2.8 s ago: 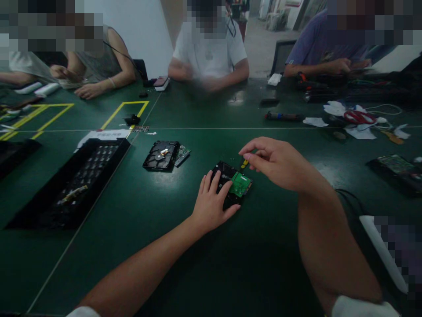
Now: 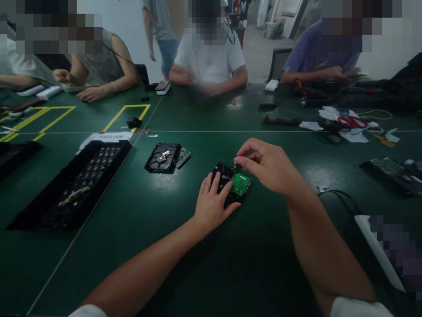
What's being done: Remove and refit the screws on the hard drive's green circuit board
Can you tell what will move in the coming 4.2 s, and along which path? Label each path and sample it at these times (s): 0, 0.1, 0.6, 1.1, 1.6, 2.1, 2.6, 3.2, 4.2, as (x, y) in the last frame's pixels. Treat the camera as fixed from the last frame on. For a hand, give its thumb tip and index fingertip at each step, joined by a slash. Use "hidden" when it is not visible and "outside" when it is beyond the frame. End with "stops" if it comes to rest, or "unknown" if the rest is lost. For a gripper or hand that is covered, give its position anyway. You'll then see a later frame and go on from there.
small yellow and black screwdriver: (235, 166) (235, 166) (237, 169) (237, 166) (241, 166) (241, 162) (240, 160) stops
black hard drive with green circuit board: (230, 185) (230, 185) (231, 187) (232, 187) (236, 190) (236, 191) (235, 189) stops
left hand: (237, 203)/(232, 181) (236, 202)/(232, 182) (225, 199)/(227, 171) (235, 200)/(221, 175) (237, 190)/(226, 170) (242, 161)/(253, 146) (247, 160)/(253, 148) (244, 154)/(251, 149) (236, 150)/(251, 143)
right hand: (237, 159)/(239, 158) (236, 158)/(238, 157) (240, 160)/(240, 161) (238, 155)/(235, 153) (240, 155)/(237, 152) (250, 159)/(257, 145) (229, 217)/(239, 180) (231, 214)/(240, 180) (233, 212)/(241, 179)

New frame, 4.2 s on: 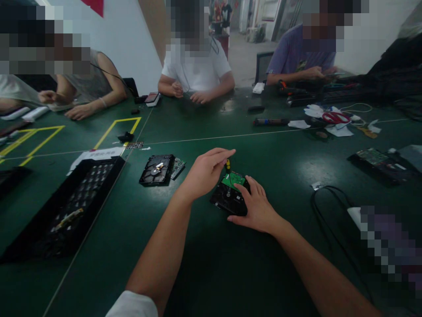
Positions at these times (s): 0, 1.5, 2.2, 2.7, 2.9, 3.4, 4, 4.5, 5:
left hand: (225, 159)/(239, 151) (234, 162)/(232, 158) (230, 160)/(239, 154) (232, 161)/(239, 155) (231, 161)/(237, 153) (229, 160)/(238, 153) (230, 162)/(240, 155) (233, 165)/(233, 160) (235, 165)/(238, 159)

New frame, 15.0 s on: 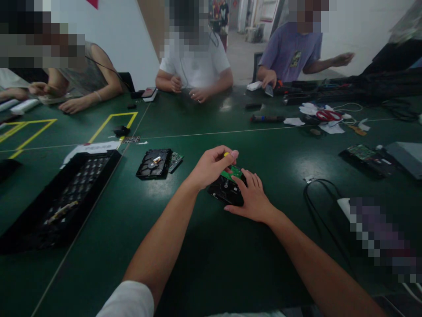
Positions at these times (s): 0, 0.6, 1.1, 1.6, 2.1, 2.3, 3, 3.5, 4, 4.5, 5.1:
small yellow and black screwdriver: (228, 165) (228, 161) (231, 162) (235, 175) (234, 176) (234, 177) (233, 180) (232, 180) (238, 182) (236, 180) (234, 180)
black hard drive with green circuit board: (227, 186) (227, 186) (229, 187) (229, 195) stops
left hand: (239, 152)/(237, 160) (231, 147)/(237, 155) (234, 150)/(238, 156) (239, 160)/(243, 166) (249, 175)/(245, 177) (252, 183)/(244, 182) (243, 177)/(243, 176) (237, 173)/(241, 169) (248, 179)/(241, 174) (241, 174)/(247, 166) (244, 173)/(246, 172)
right hand: (226, 208)/(233, 176) (226, 208)/(233, 176) (236, 187)/(242, 170) (256, 175)/(250, 180) (256, 172)/(252, 178) (253, 176)/(251, 179) (245, 181)/(245, 175) (243, 182)/(242, 177) stops

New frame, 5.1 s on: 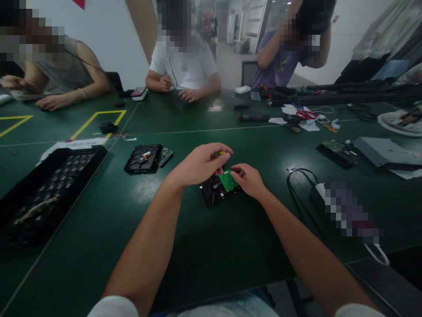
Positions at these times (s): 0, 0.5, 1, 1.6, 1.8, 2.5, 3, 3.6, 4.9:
left hand: (231, 155)/(234, 156) (231, 155)/(235, 153) (232, 157)/(233, 155) (234, 163)/(226, 158) (233, 162)/(230, 160) (234, 158)/(228, 159) (234, 155)/(232, 161) (237, 159)/(226, 158) (235, 157)/(226, 159)

